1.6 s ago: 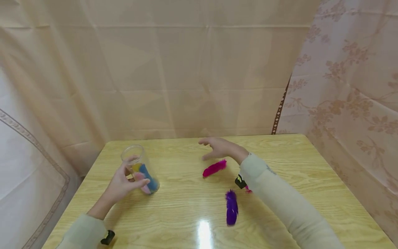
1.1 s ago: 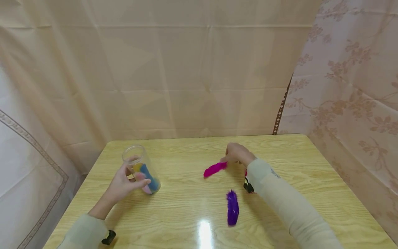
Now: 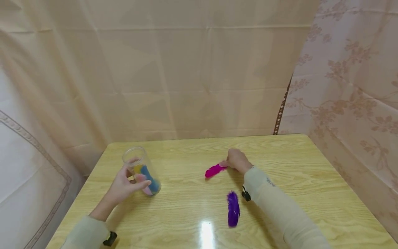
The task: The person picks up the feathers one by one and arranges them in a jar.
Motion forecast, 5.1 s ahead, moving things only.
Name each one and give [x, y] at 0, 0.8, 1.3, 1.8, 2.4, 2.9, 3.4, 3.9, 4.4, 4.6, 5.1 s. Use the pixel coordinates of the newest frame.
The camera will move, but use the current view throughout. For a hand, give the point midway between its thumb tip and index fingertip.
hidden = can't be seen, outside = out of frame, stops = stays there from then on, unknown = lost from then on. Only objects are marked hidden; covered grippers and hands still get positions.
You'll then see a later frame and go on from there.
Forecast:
magenta feather: [215, 170] [215, 170] [215, 169] [214, 169] [211, 167] [200, 159] [188, 150] [179, 143] [171, 140] [171, 138] [168, 139]
right hand: [224, 166] [225, 166] [224, 164] [224, 165] [218, 160] [207, 151] [198, 143] [189, 141] [180, 137] [179, 137] [173, 129]

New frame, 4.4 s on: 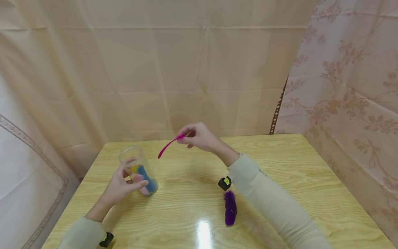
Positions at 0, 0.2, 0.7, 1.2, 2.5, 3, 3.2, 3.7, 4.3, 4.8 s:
magenta feather: [169, 143] [169, 142] [166, 143] [163, 140] [149, 140] [136, 141] [132, 140] [128, 144] [129, 150] [130, 152]
right hand: [178, 141] [178, 140] [171, 133] [161, 128] [148, 129] [133, 131] [129, 131] [125, 137] [123, 139] [122, 141]

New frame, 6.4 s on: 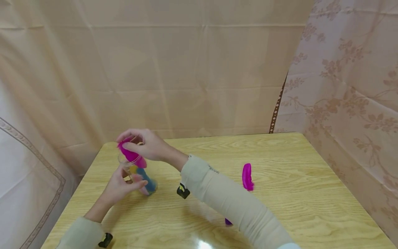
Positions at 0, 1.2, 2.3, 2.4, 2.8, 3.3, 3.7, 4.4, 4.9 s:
magenta feather: [131, 154] [131, 158] [142, 182] stops
purple feather: [228, 222] [228, 222] [228, 222] [228, 222] [228, 222] [228, 222] [228, 222] [228, 222] [231, 206]
right hand: [121, 145] [122, 146] [123, 147] [122, 146] [127, 146] [159, 149] [196, 159] [229, 191] [228, 195]

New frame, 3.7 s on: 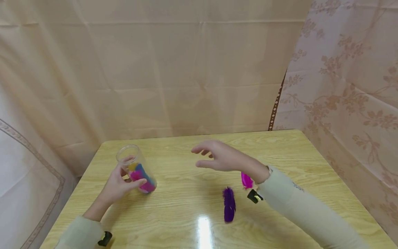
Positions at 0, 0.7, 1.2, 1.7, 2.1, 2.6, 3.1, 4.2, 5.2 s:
purple feather: [229, 205] [229, 205] [229, 206] [229, 206] [229, 207] [229, 206] [229, 206] [217, 199] [210, 196]
right hand: [194, 158] [228, 190] [227, 194] [226, 194] [227, 195] [226, 195] [227, 195] [211, 185] [203, 181]

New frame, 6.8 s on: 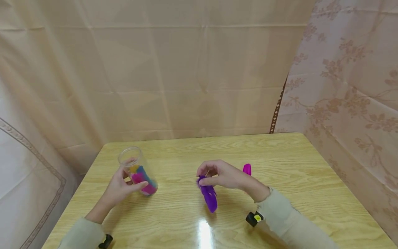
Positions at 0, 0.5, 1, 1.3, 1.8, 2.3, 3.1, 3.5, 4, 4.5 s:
purple feather: [208, 193] [207, 192] [197, 183] [192, 184] [186, 181] [177, 181] [158, 172] [155, 171] [144, 163] [139, 162]
right hand: [199, 181] [198, 180] [185, 173] [179, 174] [173, 171] [163, 171] [141, 164] [139, 162] [131, 153] [126, 150]

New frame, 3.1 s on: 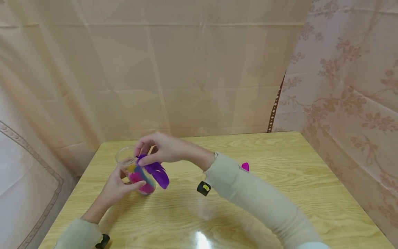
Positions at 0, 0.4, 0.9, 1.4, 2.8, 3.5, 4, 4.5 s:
purple feather: [155, 170] [152, 169] [141, 161] [136, 160] [124, 145] [128, 155] [131, 158] [129, 160]
right hand: [138, 161] [136, 159] [128, 150] [123, 148] [114, 136] [116, 144] stops

